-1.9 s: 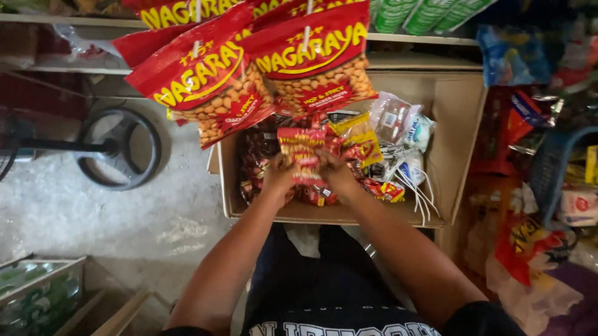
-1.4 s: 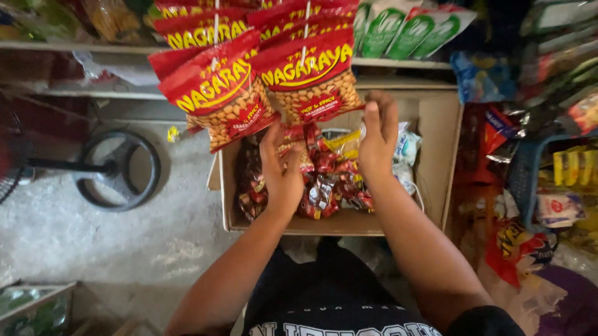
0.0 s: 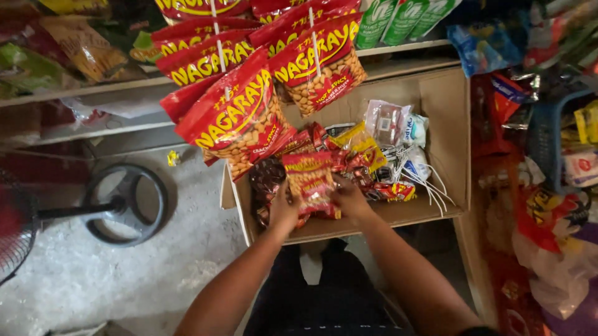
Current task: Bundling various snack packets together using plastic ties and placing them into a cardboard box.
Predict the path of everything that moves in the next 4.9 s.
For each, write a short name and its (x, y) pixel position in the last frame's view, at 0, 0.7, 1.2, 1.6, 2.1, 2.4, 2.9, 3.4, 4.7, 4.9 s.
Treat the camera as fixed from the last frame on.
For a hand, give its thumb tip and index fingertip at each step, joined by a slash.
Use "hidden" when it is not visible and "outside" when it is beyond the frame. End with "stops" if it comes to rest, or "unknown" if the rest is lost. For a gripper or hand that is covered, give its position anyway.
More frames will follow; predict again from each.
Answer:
red Nagaraya nut packets: (310, 182) (266, 197) stops
red Nagaraya nut packets: (235, 117) (235, 117) (212, 110) (217, 148) (270, 220) (287, 218) (262, 173) (231, 132) stops
red Nagaraya nut packets: (201, 62) (201, 62) (201, 62) (201, 62) (201, 62) (201, 62) (201, 62) (201, 62) (189, 127) (201, 172)
left hand: (299, 196)/(286, 179) (219, 180)/(189, 168) (221, 126)/(185, 113) (213, 150)/(194, 134) (264, 210)/(255, 190) (282, 209)/(273, 198) (255, 176)/(243, 172) (244, 174)/(245, 165) (178, 102)/(176, 96) (183, 139)/(183, 139)
right hand: (327, 193)/(326, 175) (272, 140)/(277, 112) (242, 121)/(256, 77) (247, 159)/(249, 116) (291, 217)/(291, 181) (301, 218)/(302, 206) (287, 180)/(293, 158) (288, 170)/(282, 162) (242, 130)/(245, 93) (250, 162)/(274, 103)

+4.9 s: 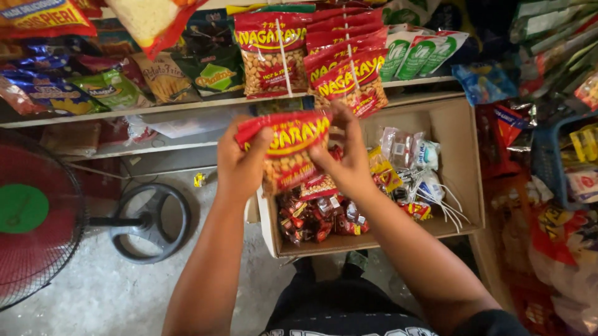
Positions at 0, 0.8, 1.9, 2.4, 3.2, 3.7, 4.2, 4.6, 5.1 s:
red Nagaraya nut packets: (290, 147) (318, 189) (349, 147) stops
bunch of red, green and yellow Nagaraya packets: (273, 54) (273, 54) (273, 54) (305, 4) outside (285, 46) (289, 143) (306, 185) (315, 188)
white plastic hanger tie: (282, 58) (282, 58) (282, 58) (314, 6) outside (292, 36) (294, 125) (301, 163) (296, 162)
left hand: (267, 130)/(265, 131) (317, 199)/(293, 185) (272, 50)/(238, 27) outside outside (255, 36)/(243, 25) (269, 133)/(260, 127) (290, 184)/(283, 180) (312, 205)/(308, 201)
right hand: (313, 152)/(335, 108) (329, 191)/(333, 184) (314, 102)/(314, 77) (315, 48)/(308, 68) (307, 32)/(295, 35) (310, 83)/(298, 92) (318, 145)/(313, 158) (322, 181)/(326, 198) (317, 179)/(323, 193)

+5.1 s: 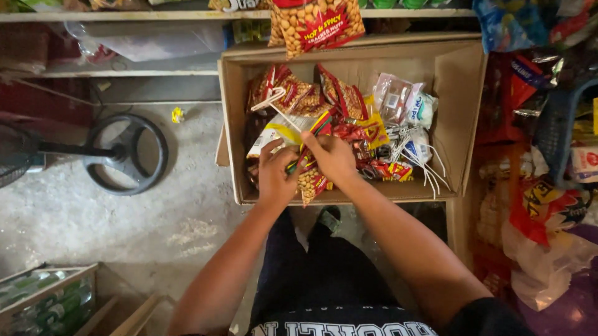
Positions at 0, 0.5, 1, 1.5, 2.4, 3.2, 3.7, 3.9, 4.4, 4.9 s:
bunch of red, green and yellow Nagaraya packets: (299, 149) (302, 136) (303, 113) (297, 123) (306, 121) stops
white plastic hanger tie: (278, 110) (276, 119) (266, 116) (222, 122) (325, 154) (443, 180) hidden hidden hidden hidden
red Nagaraya nut packets: (318, 23) (318, 23) (318, 23) (318, 23) (318, 23) (318, 23) (318, 23) (318, 23) (327, 15) (324, 23)
left hand: (300, 164)/(296, 159) (292, 132)/(293, 124) (292, 115)/(293, 115) (249, 123)/(254, 118) (336, 164)/(337, 163) (432, 202)/(432, 198) (322, 121)/(318, 110) (278, 61)/(246, 26) outside outside
right hand: (307, 133)/(315, 149) (307, 145)/(313, 152) (310, 127)/(314, 119) (318, 118)/(320, 122) (347, 178)/(336, 179) (462, 198)/(468, 189) (400, 85)/(414, 55) (372, 3)/outside outside outside

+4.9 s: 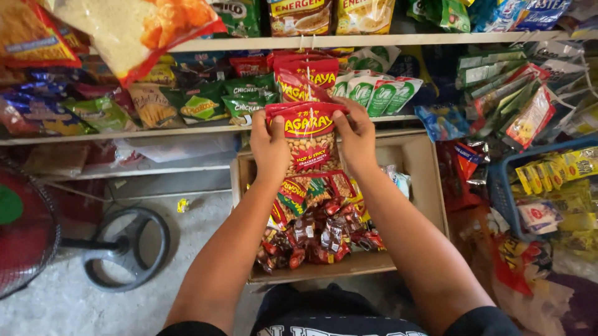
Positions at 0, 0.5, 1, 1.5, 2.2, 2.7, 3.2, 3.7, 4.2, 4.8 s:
red Nagaraya nut packets: (308, 136) (293, 170) (271, 236) (273, 223) (281, 212) (299, 206) stops
red Nagaraya nut packets: (307, 79) (307, 79) (307, 79) (307, 79) (307, 79) (307, 79) (333, 69) (333, 109) (334, 134) (328, 165)
left hand: (279, 115)/(276, 113) (262, 153)/(261, 150) (250, 224)/(250, 222) (257, 215)/(252, 215) (262, 195)/(251, 187) (303, 89)/(277, 49) (322, 66)/(293, 21) (319, 83)/(310, 72) (313, 103)/(307, 99) (303, 138)/(300, 132)
right hand: (337, 112)/(335, 102) (326, 148)/(322, 148) (289, 217)/(291, 212) (274, 266)/(264, 243) (287, 224)/(284, 212) (355, 82)/(366, 44) (356, 62)/(357, 34) (350, 77)/(348, 73) (347, 98)/(344, 99) (337, 129)/(337, 131)

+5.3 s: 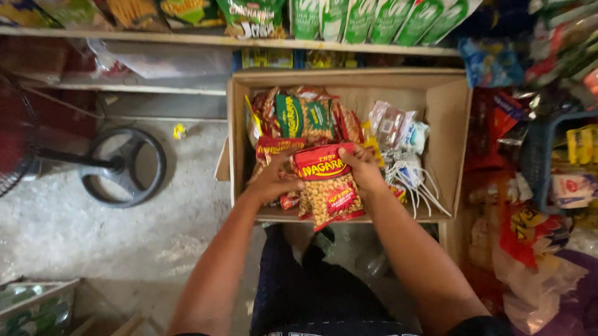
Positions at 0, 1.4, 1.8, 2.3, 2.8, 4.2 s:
red Nagaraya nut packets: (330, 184) (304, 119) (299, 120) (306, 110) stops
white plastic hanger tie: outside outside outside outside (417, 13) (428, 179)
left hand: (303, 186)/(297, 148) (277, 132)/(271, 109) (283, 117)/(279, 107) outside/(348, 5) (392, 88)/(383, 92) (392, 205)/(389, 201)
right hand: (341, 150)/(335, 148) (305, 159)/(298, 136) (314, 113)/(314, 115) outside (389, 48)/(381, 58) (418, 183)/(425, 163)

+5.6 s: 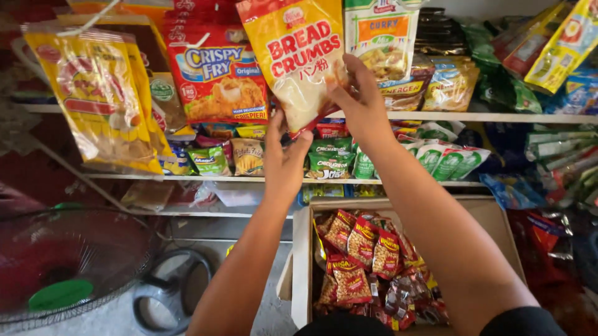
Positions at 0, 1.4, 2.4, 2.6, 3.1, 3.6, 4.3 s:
yellow bread crumbs packet: (301, 61) (345, 147) (400, 251) (402, 250) (415, 244) stops
left hand: (306, 133)/(281, 110) (350, 192)/(315, 152) (387, 284)/(377, 270) (389, 286)/(385, 277) (373, 236)/(371, 233) (299, 131)/(270, 121) (310, 80)/(291, 70)

